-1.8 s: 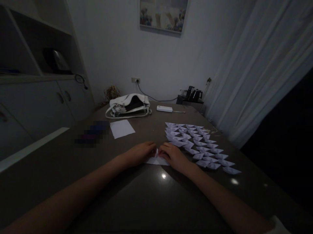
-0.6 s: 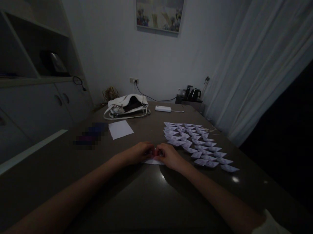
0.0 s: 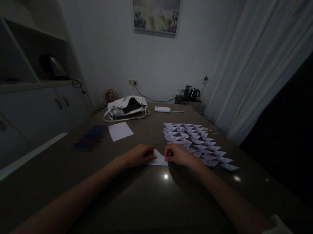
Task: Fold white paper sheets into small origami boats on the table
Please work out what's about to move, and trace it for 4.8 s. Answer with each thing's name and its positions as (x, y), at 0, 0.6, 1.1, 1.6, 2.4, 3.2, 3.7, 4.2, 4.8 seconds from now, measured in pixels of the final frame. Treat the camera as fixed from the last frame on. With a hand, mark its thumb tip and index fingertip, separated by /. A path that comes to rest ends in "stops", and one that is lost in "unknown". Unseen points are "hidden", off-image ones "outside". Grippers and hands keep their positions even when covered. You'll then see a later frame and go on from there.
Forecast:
folded white paper sheet: (157, 159) (155, 158) (156, 158) (156, 164) stops
left hand: (156, 158)/(152, 158) (145, 158)/(139, 155) (147, 158)/(152, 159) (152, 166)/(156, 163) stops
right hand: (166, 160)/(166, 158) (166, 160)/(166, 159) (167, 157)/(164, 156) (164, 153)/(161, 153) (155, 168)/(156, 164) (158, 166)/(157, 164) (160, 159)/(160, 158) (166, 152)/(163, 152) (161, 160)/(159, 161)

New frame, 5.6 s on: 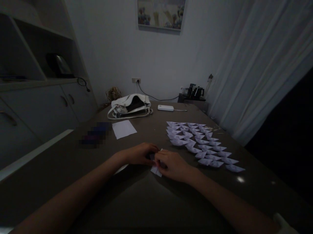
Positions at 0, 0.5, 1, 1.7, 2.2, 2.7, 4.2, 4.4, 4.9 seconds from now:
folded white paper sheet: (157, 165) (159, 165) (160, 163) (158, 165) (159, 161) (159, 162) (160, 152) stops
left hand: (157, 166)/(162, 159) (156, 166)/(161, 159) (156, 165)/(159, 161) (156, 165)/(160, 160) (155, 164)/(161, 159) (153, 157)/(160, 160) (158, 150)/(161, 144) (161, 156)/(167, 144) (162, 160)/(168, 142)
right hand: (159, 166)/(159, 166) (159, 167)/(158, 165) (168, 152)/(166, 153) (163, 161)/(162, 161) (157, 173)/(157, 173) (170, 147)/(167, 147) (164, 150)/(164, 141) (163, 148)/(165, 140) (163, 147)/(164, 139)

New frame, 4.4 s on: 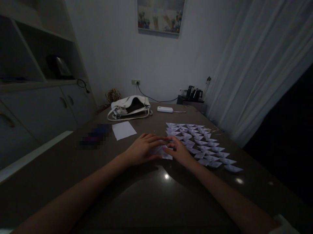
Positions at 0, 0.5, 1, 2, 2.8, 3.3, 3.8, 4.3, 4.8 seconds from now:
folded white paper sheet: (161, 152) (161, 152) (161, 150) (160, 146) (162, 147) (161, 149) (159, 155) (159, 154) (157, 159)
left hand: (161, 157)/(166, 145) (162, 160)/(167, 143) (161, 158)/(166, 142) (160, 151)/(163, 144) (163, 149)/(164, 153) (163, 148)/(165, 154) (163, 149)/(161, 161) (164, 150)/(160, 162) (164, 150)/(157, 161)
right hand: (163, 149)/(164, 141) (163, 148)/(164, 140) (162, 149)/(161, 139) (162, 148)/(161, 141) (164, 144)/(163, 145) (165, 143)/(163, 145) (162, 146)/(163, 151) (164, 142)/(164, 147) (162, 145)/(162, 151)

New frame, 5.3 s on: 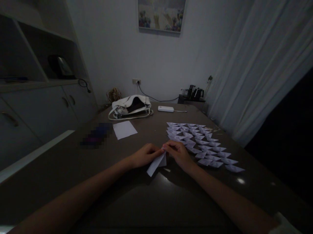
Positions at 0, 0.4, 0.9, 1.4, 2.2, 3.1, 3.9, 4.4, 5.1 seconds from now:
folded white paper sheet: (158, 162) (156, 162) (160, 153) (164, 147) (162, 141) (155, 164) stops
left hand: (165, 151)/(155, 161) (165, 150)/(152, 159) (165, 148)/(158, 159) (163, 147)/(162, 155) (154, 137)/(154, 138) (156, 158)/(157, 155) (158, 160)/(159, 159) (156, 158)/(158, 157) (156, 158)/(158, 157)
right hand: (163, 145)/(163, 152) (163, 146)/(162, 151) (167, 141)/(165, 145) (171, 137)/(169, 140) (172, 137)/(171, 138) (163, 153)/(160, 153) (164, 154)/(162, 155) (157, 169)/(155, 169) (155, 169)/(153, 170)

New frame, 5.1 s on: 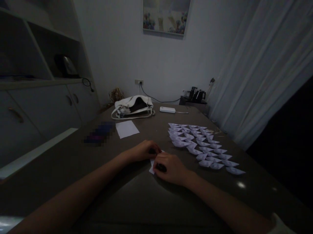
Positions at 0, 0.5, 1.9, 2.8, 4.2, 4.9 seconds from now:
right hand: (156, 168)/(154, 169) (165, 153)/(164, 154) (164, 152)/(163, 152) (158, 168)/(158, 168) (163, 156)/(163, 157) (165, 152)/(165, 154)

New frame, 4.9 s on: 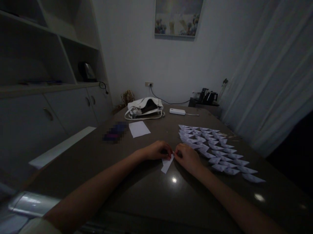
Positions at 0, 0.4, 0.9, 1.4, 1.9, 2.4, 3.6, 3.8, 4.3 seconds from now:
folded white paper sheet: (167, 163) (168, 163) (167, 163) (166, 164) (166, 164) (166, 164) (173, 154) (173, 153) (173, 144)
left hand: (170, 160)/(171, 159) (170, 160)/(171, 159) (170, 159)/(171, 158) (169, 159)/(170, 157) (168, 157)/(171, 157) (169, 158)/(171, 157) (172, 159)/(172, 153) (171, 157)/(172, 153) (170, 145)/(172, 141)
right hand: (177, 153)/(177, 154) (177, 152)/(177, 154) (176, 154)/(175, 156) (172, 165)/(171, 166) (169, 171)/(169, 173) (172, 166)/(171, 167) (177, 156)/(173, 152) (178, 153)/(173, 149) (177, 149)/(178, 151)

